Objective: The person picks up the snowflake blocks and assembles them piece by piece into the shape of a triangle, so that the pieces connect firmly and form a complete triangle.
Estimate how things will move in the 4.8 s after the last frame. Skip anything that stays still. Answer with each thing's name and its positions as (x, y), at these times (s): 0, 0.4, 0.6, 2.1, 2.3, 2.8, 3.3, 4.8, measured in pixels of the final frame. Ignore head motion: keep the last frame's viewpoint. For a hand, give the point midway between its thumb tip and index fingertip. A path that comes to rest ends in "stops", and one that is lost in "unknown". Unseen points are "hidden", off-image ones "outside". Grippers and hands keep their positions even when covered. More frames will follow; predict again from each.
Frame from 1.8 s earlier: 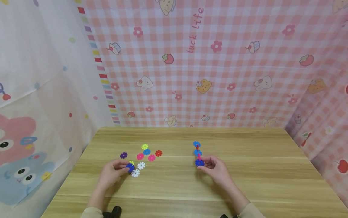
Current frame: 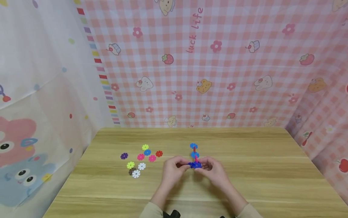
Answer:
red snowflake block: (159, 154) (159, 154) (159, 154) (159, 154) (159, 154) (159, 153) (160, 154) (167, 166)
left hand: (189, 162) (189, 161) (188, 160) (178, 158) (168, 153) (161, 150) (161, 151) (168, 157)

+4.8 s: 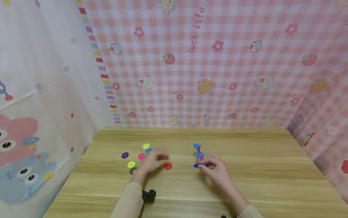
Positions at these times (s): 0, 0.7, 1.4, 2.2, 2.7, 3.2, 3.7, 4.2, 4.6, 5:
multicolored snowflake block chain: (200, 156) (200, 155) (201, 155) (199, 155) (199, 154) (200, 155) (199, 154) (203, 154) (202, 153) (194, 148)
dark blue snowflake block: (197, 165) (197, 165) (198, 165) (196, 166) (197, 165) (198, 164) (199, 166) (200, 168) (198, 167) (193, 156)
red snowflake block: (168, 166) (168, 166) (174, 166) (189, 166) (191, 167) (192, 167) (193, 168) (194, 170) (193, 168) (186, 159)
left hand: (168, 157) (168, 164) (174, 163) (187, 163) (189, 163) (189, 163) (190, 164) (191, 165) (189, 164) (183, 156)
right hand: (198, 163) (197, 162) (198, 162) (196, 163) (197, 163) (197, 162) (193, 164) (192, 166) (193, 163) (200, 157)

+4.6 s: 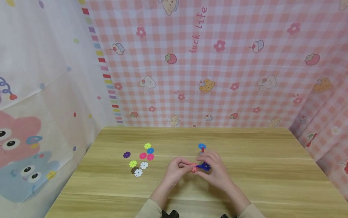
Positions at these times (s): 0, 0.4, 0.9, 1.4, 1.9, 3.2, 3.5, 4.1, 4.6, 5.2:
multicolored snowflake block chain: (203, 153) (196, 148) (208, 149) (210, 151) stops
dark blue snowflake block: (200, 167) (194, 156) (204, 160) (205, 160) (206, 160) stops
red snowflake block: (194, 168) (188, 159) (197, 161) (198, 161) stops
yellow snowflake block: (133, 164) (133, 164) (133, 164) (133, 164) (133, 164) (130, 165) (130, 165) (130, 166) (128, 164) (148, 158)
left hand: (190, 163) (185, 156) (192, 158) (190, 157) (161, 153) (131, 162) (131, 163) (132, 164) (131, 162) (148, 154)
right hand: (194, 163) (201, 157) (195, 158) (197, 158) (198, 158) stops

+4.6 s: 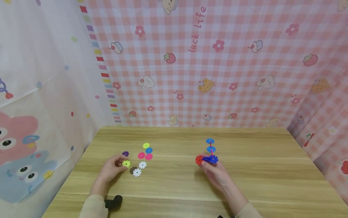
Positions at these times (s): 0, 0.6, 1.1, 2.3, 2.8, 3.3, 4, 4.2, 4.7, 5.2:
yellow snowflake block: (126, 163) (147, 158) (183, 161) (191, 162) (192, 160) (192, 159) (196, 161) stops
left hand: (129, 161) (147, 154) (180, 157) (188, 160) (189, 158) (189, 157) (180, 155) (166, 153) (139, 158) (138, 166)

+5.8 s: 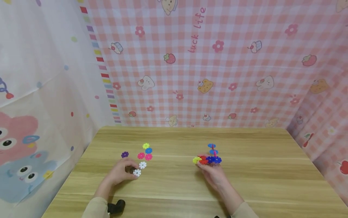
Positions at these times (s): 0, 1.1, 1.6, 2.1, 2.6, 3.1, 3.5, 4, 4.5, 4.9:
white snowflake block: (137, 173) (166, 164) (183, 164) (186, 164) (188, 164) (189, 164) stops
left hand: (139, 171) (167, 161) (182, 162) (185, 163) (186, 162) (186, 161) (186, 162) (165, 158) (135, 159) (135, 164)
right hand: (196, 158) (194, 159) stops

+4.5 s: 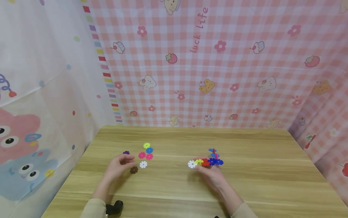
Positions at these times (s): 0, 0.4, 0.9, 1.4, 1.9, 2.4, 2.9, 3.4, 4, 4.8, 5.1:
brown snowflake block: (134, 170) (134, 170) (134, 169) (134, 170) (133, 170) (135, 170) (151, 168) (178, 165) (185, 166) (184, 165) (183, 164)
left hand: (136, 159) (136, 163) (137, 166) (137, 168) (135, 168) (135, 165) (151, 164) (176, 161) (183, 163) stops

